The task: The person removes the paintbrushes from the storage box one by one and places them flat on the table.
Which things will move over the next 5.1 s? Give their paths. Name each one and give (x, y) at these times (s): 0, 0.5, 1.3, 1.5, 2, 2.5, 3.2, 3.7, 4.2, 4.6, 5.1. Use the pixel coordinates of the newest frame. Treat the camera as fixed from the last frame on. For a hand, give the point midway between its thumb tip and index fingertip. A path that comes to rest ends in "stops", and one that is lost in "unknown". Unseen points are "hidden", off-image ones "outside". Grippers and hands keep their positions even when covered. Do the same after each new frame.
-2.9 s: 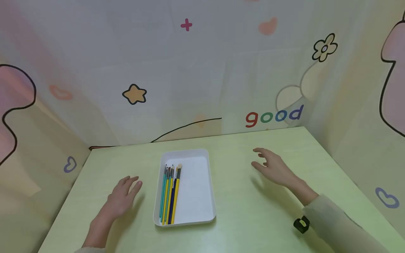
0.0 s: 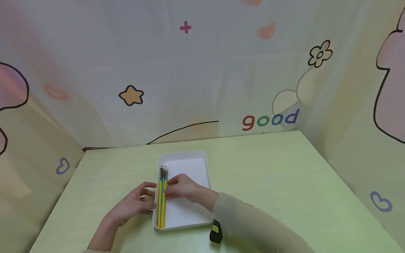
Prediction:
thin yellow paintbrush: (165, 198) (164, 198) (170, 197) (173, 196) (182, 191) (196, 188) (215, 186) (219, 188) (211, 178) stops
right hand: (170, 184) (168, 185) (175, 181) (177, 179) (185, 175) (197, 172) (215, 172) (219, 172) (194, 169) (176, 180) (167, 182)

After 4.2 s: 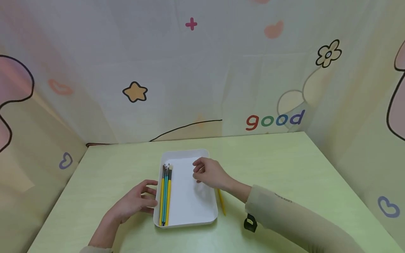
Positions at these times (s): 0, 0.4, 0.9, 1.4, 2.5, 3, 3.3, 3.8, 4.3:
teal paintbrush: (165, 195) (165, 195) (163, 193) (169, 190) (214, 177) (227, 177) (229, 181) (232, 182) (232, 182)
right hand: (196, 168) (178, 178) (169, 180) (173, 177) (213, 165) (226, 168) (226, 172) (222, 165) (197, 173)

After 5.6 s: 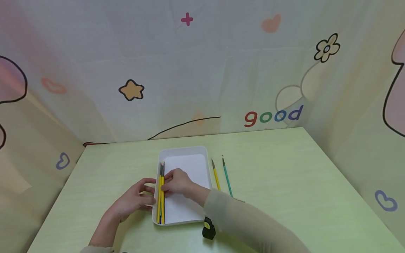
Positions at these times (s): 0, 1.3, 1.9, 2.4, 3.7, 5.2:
thick yellow paintbrush with pale bristles: (163, 193) (181, 188) (206, 184) (232, 181) (239, 180) (239, 180)
right hand: (167, 181) (182, 172) (205, 170) (228, 167) (214, 162) (170, 180)

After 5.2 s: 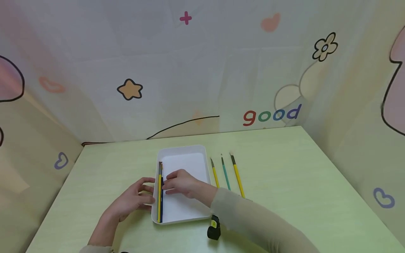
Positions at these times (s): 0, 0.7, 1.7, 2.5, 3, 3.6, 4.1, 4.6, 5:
dark navy paintbrush: (162, 195) (162, 195) (186, 184) (213, 179) (233, 177) (246, 175) (249, 178) (246, 178) (244, 177)
right hand: (169, 179) (167, 181) (187, 169) (211, 162) (229, 161) (242, 162) (243, 165) (243, 164) (232, 158)

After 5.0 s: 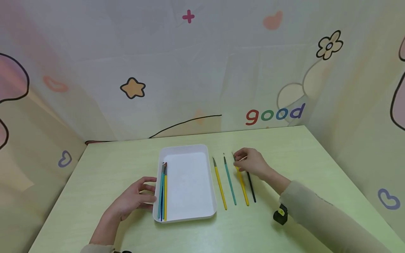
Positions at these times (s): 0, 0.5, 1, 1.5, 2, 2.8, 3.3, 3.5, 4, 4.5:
yellow paintbrush with brown bristles: (166, 191) (166, 191) (166, 191) (166, 191) (162, 192) (160, 189) (163, 188) (165, 188) (174, 185) (189, 178)
right hand: (234, 157) (203, 165) (178, 181) (172, 181) (168, 182) (163, 185) (165, 182) (168, 182) (176, 175) (191, 169)

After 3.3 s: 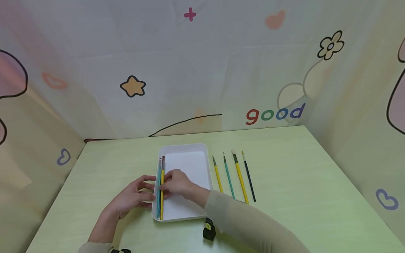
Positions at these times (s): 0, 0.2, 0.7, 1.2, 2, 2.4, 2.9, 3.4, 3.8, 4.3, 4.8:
yellow paintbrush with brown bristles: (163, 188) (165, 187) (174, 184) (190, 178) (222, 174) (241, 173) (256, 172) (263, 174) (260, 171) stops
right hand: (165, 181) (167, 181) (176, 174) (191, 168) (220, 162) (237, 162) (251, 163) (256, 165) (254, 161) (223, 161) (194, 174)

